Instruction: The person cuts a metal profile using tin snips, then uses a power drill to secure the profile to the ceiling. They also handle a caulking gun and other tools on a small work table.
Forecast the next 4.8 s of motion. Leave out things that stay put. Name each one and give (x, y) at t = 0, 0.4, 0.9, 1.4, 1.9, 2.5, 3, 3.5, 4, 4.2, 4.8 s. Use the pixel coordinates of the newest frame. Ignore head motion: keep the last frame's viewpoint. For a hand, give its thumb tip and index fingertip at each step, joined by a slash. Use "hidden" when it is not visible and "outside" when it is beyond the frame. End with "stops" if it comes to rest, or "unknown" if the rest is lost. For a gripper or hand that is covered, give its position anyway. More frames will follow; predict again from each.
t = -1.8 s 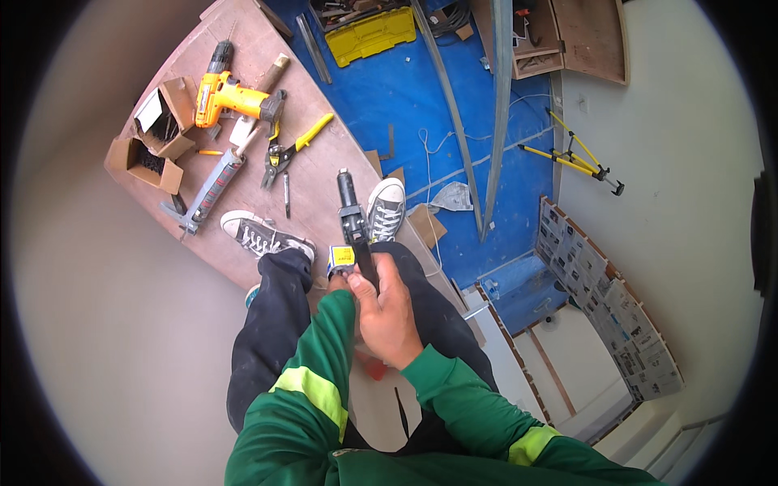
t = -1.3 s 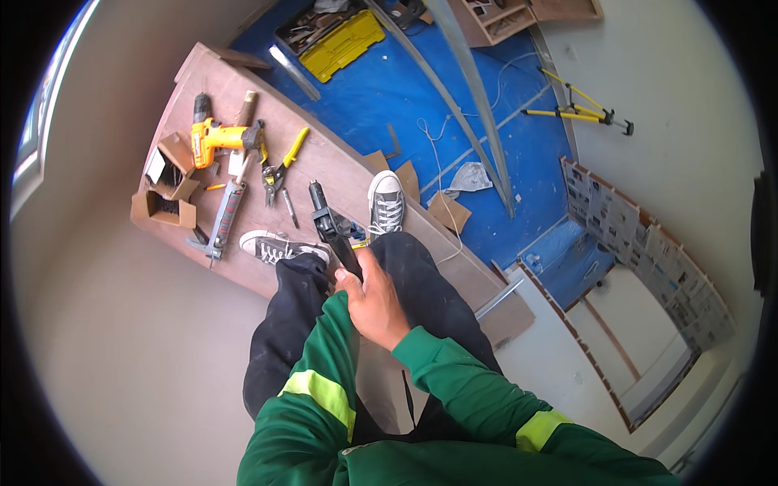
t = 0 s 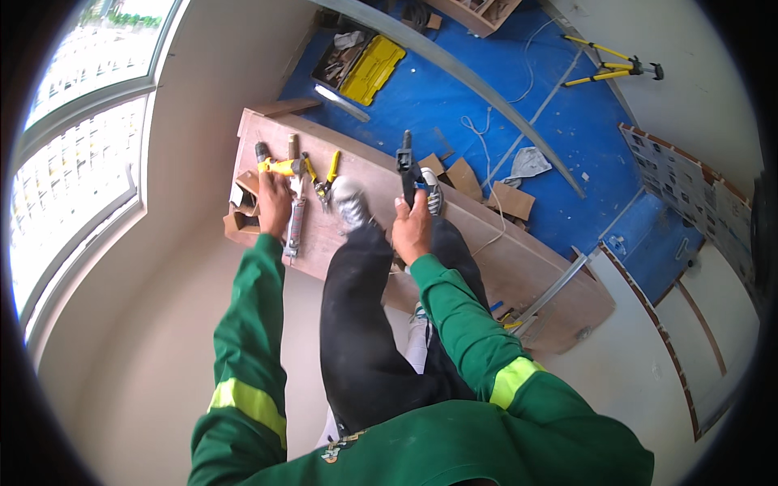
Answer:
black hand riveter with blue grips: (407, 170) (447, 161) (553, 133) (570, 94) (601, 112) (501, 37) (333, 55) (353, 118) (346, 124) (347, 125) (342, 91)
short silver metal profile piece: (342, 103) (342, 103) (342, 103) (342, 103) (342, 103) (342, 103) (342, 103) (342, 103) (334, 100) (332, 102) (320, 57)
left hand: (281, 177)/(281, 178) (290, 126)/(293, 125) (279, 113)/(281, 113) (287, 108)/(286, 109) (290, 108)/(289, 103) (293, 110)/(292, 108) (294, 114)/(291, 111) (292, 124)/(289, 116) (289, 127)/(288, 119) (290, 131)/(288, 120) (288, 106)/(286, 101)
right hand: (399, 200)/(410, 188) (444, 196)/(447, 188) (540, 151)/(546, 156) (552, 112)/(554, 116) (586, 119)/(592, 123) (491, 40)/(501, 38) (335, 61)/(333, 56) (359, 116)/(359, 116) (351, 121)/(350, 119) (354, 122)/(354, 120) (353, 89)/(347, 82)

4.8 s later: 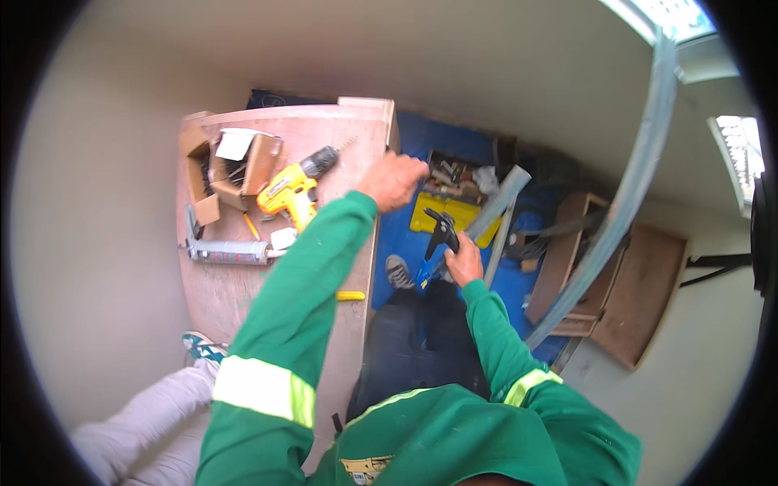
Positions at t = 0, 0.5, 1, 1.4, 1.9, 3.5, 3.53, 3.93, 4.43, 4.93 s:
black hand riveter with blue grips: (442, 232) (391, 283) (290, 350) (339, 364) (310, 379) (344, 382) (339, 386) (339, 354) (333, 338) (342, 333)
short silver metal profile piece: (496, 207) (387, 256) (226, 335) (235, 323) stops
small silver rivet: hidden hidden hidden hidden hidden hidden hidden (296, 382) (291, 372) (302, 361)
left hand: (416, 183)/(424, 179) (371, 327)/(393, 327) (267, 339)/(271, 326) (272, 311)/(276, 315) (236, 405)/(218, 388) (283, 438)/(268, 424) (284, 443)/(266, 423) (300, 387)/(304, 372) (304, 379)/(304, 363) (315, 375)/(315, 358)
right hand: (450, 250)/(456, 234) (402, 324)/(394, 295) (312, 366)/(290, 351) (352, 393)/(356, 357) (325, 401)/(327, 374) (356, 401)/(368, 382) (354, 410)/(365, 389) (346, 371)/(348, 349) (338, 353)/(356, 341) (358, 333)/(356, 338)

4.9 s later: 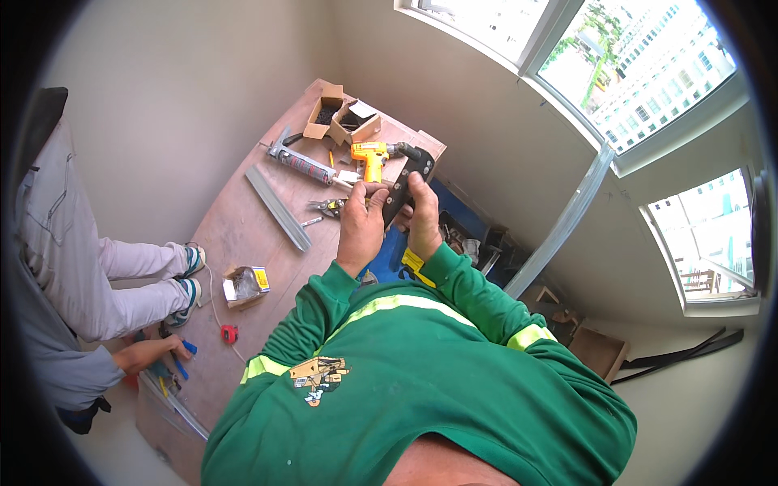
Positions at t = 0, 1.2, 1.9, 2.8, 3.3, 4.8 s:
black hand riveter with blue grips: (410, 177) (410, 179) (408, 171) (405, 164) (393, 183) (424, 187)
small silver rivet: (377, 185) (379, 182) hidden (369, 172) (349, 138) (400, 149)
left hand: (381, 192)/(380, 192) (383, 186)/(384, 188) (380, 180)/(379, 184) (378, 176)/(380, 184) (332, 133)/(336, 127) (392, 239)/(377, 213)
right hand: (422, 174)/(407, 192) (415, 178)/(403, 187) (405, 186)/(387, 208) (414, 179)/(413, 187) (401, 195)/(401, 210) (429, 190)/(400, 193)

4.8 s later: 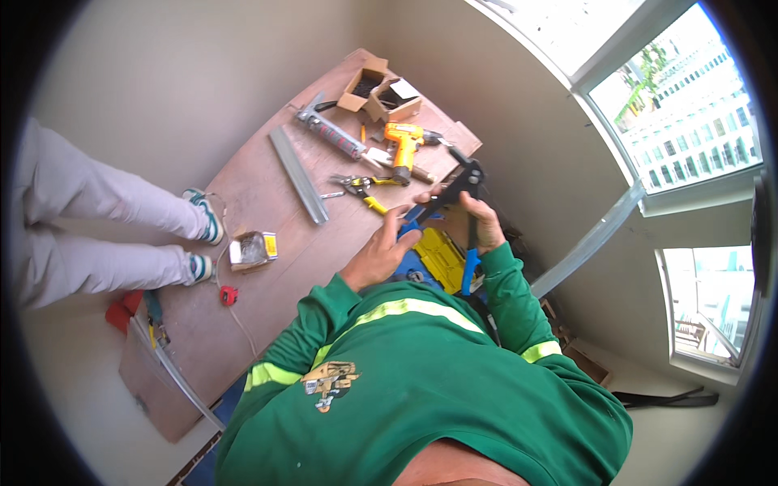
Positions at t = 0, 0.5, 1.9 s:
black hand riveter with blue grips: (462, 187) (475, 136) (455, 132)
small silver rivet: (445, 143) hidden (458, 113)
left hand: (418, 233)/(406, 202) (353, 303)/(344, 294) (202, 437)/(193, 428)
right hand: (468, 192)/(435, 188) (464, 147)/(484, 143) (445, 138)/(467, 135)

